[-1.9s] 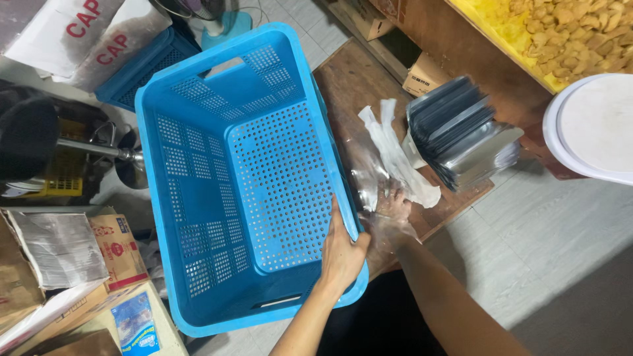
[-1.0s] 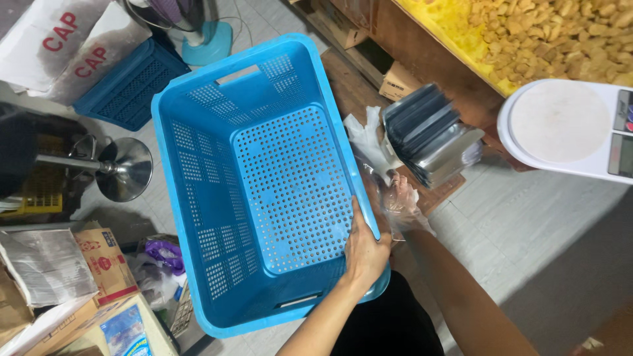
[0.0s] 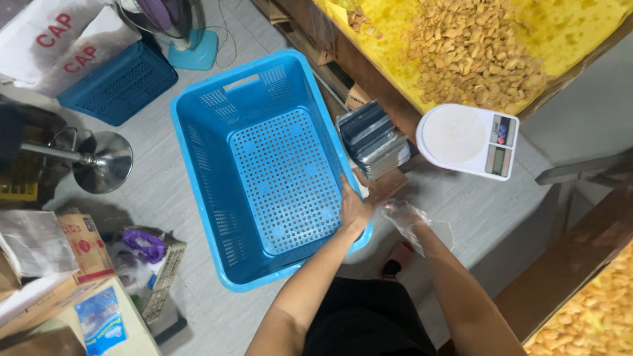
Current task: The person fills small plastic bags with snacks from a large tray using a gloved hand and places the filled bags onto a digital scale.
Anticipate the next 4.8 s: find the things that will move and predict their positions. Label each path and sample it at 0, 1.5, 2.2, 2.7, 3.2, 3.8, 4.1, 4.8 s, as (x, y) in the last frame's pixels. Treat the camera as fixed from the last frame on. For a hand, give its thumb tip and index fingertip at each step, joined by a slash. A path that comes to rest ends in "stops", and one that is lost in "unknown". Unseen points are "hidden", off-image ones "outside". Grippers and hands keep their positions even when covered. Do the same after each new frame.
small stack of silver pouches: hidden hidden hidden (393, 157) (401, 156) (410, 152) (465, 10) (418, 43)
left hand: (374, 198)/(338, 178) (455, 42)/(449, 45) (368, 175)/(363, 178) (376, 161)/(380, 164) (385, 167)/(374, 173) (386, 167)/(376, 176) (448, 74)/(441, 55) (407, 82)/(400, 88)
right hand: (385, 213)/(386, 208) (530, 6)/(494, 26) (459, 30)/(435, 52) (459, 34)/(438, 53) (462, 29)/(442, 46) (472, 21)/(452, 38) (497, 3)/(476, 17) outside

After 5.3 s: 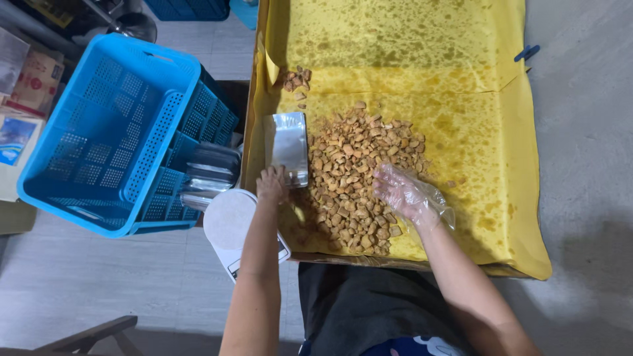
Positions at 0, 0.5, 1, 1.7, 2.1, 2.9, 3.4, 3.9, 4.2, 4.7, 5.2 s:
clear-front silver pouch: hidden hidden (285, 135) (353, 219) (355, 218) (327, 168) (340, 159) (327, 153) (329, 157) (337, 163) (347, 172)
left hand: (283, 184)/(282, 164) (297, 177)/(298, 165) (277, 149)/(273, 141) (371, 179)/(364, 193) (368, 182)/(364, 189) (343, 181)/(337, 185) (338, 179)/(344, 177) (335, 184)/(324, 152) (324, 193)/(307, 158) (290, 172)/(291, 164) (304, 166)/(305, 164)
right hand: (393, 171)/(380, 168) (352, 171)/(344, 168) (363, 154)/(345, 153) (357, 133)/(344, 116) (353, 158)/(363, 139) (352, 176)/(346, 180) (346, 175)/(344, 179) (345, 161)/(342, 166) (337, 164)/(333, 171) (358, 161)/(357, 164) (365, 178)/(366, 183)

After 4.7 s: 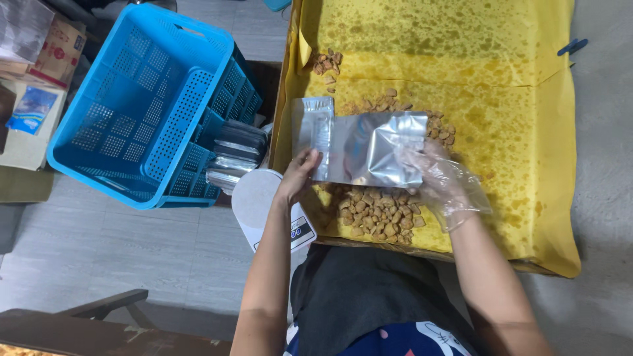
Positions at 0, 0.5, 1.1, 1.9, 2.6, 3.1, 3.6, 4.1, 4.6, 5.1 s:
clear-front silver pouch: (369, 148) (377, 158) (380, 156) (360, 160) (330, 153) (335, 165) (372, 167) (391, 158) (396, 158) (386, 170)
handful of golden snacks: hidden hidden hidden hidden hidden (385, 202) (417, 160) (436, 126) (410, 144) hidden
left hand: (318, 155)/(318, 148) (330, 151)/(331, 149) (334, 144)/(337, 145) (348, 157)/(353, 147) (312, 166)/(324, 136) (322, 177)/(331, 148) (367, 179)/(368, 149) (400, 174)/(390, 145) (402, 174)/(390, 138) (379, 181)/(382, 156)
right hand: (397, 145)/(393, 150) (404, 164)/(402, 169) (414, 158)/(402, 162) (388, 166)/(374, 159) (375, 204)/(400, 172) (386, 232)/(375, 215) (419, 155)/(415, 136) (435, 131)/(437, 109) (423, 124)/(408, 121) (488, 116)/(482, 114)

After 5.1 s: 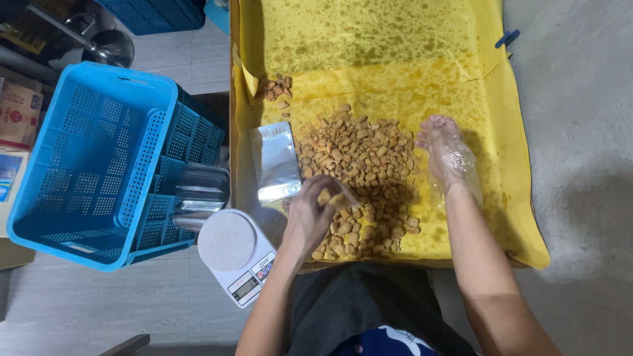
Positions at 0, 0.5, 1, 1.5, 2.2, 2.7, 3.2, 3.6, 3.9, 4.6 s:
clear-front silver pouch: (336, 197) (329, 197) (329, 179) (323, 178) (311, 175) (309, 153) (316, 158) (308, 187) (304, 191) (304, 194)
handful of golden snacks: hidden hidden hidden hidden hidden (305, 122) (313, 146) hidden hidden hidden
left hand: (331, 209)/(330, 184) (323, 213)/(317, 181) (322, 195)/(313, 163) (319, 195)/(307, 162) (308, 194)/(296, 164) (316, 163)/(290, 136) (319, 168)/(306, 137) (304, 204)/(296, 174) (300, 206)/(292, 175) (299, 210)/(289, 178)
right hand: (429, 124)/(425, 121) (390, 120)/(387, 112) (364, 135)/(351, 119) (351, 130)/(346, 114) (314, 130)/(309, 122) (298, 135)/(295, 128) (310, 131)/(294, 130) (344, 136)/(346, 122) (345, 165)/(341, 151) (342, 164)/(320, 140)

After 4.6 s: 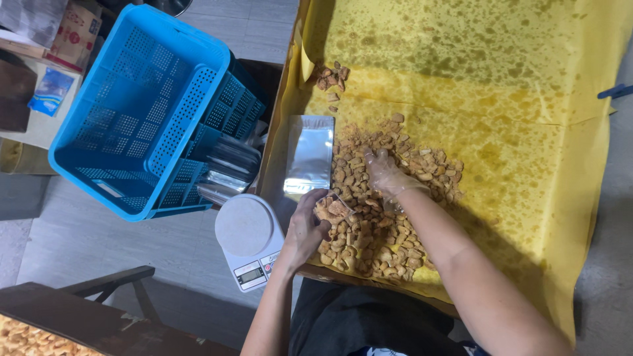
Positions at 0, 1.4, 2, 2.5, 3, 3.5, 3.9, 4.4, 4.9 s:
clear-front silver pouch: (334, 209) (381, 202) (351, 225) (339, 220) (362, 210) (389, 196) (391, 221) (370, 218) (369, 199)
handful of golden snacks: hidden hidden hidden hidden (408, 183) (390, 197) hidden hidden hidden
left hand: (325, 224)/(324, 187) (383, 214)/(382, 174) (343, 237)/(345, 199) (330, 238)/(331, 202) (356, 225)/(355, 189) (387, 213)/(388, 177) (371, 231)/(383, 202) (363, 229)/(365, 201) (363, 209)/(363, 179)
right hand: (381, 180)/(365, 146) (387, 194)/(366, 178) (405, 191)/(383, 163) (395, 209)/(372, 199) (427, 164)/(404, 165) (420, 165)/(405, 152) (468, 136)/(462, 133) (422, 179)/(423, 162) (445, 138)/(416, 139)

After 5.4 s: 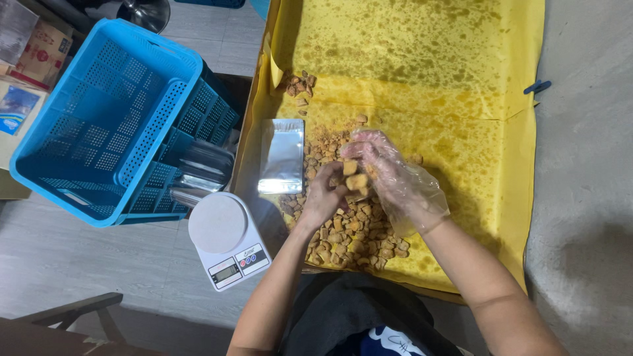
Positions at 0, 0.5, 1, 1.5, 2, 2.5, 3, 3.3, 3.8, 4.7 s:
clear-front silver pouch: (354, 183) (341, 207) (188, 238) (161, 252) (162, 253) (162, 253) (162, 253) (162, 253) (162, 253) (167, 241)
left hand: (346, 190)/(347, 166) (330, 203)/(336, 183) (166, 261)/(162, 224) (139, 260)/(129, 237) (103, 283)/(36, 270) (94, 298)/(30, 290) (101, 293)/(59, 282) (96, 298)/(64, 282) (100, 300)/(69, 281) (169, 252)/(166, 246)
right hand: (367, 148)/(352, 140) (385, 159)/(377, 161) (355, 170)/(355, 164) (334, 191)/(334, 185) (327, 196)/(326, 192) (313, 206)/(311, 204) (296, 222)/(306, 211) (256, 218)/(248, 210) (158, 231)/(149, 222) (248, 228)/(247, 224)

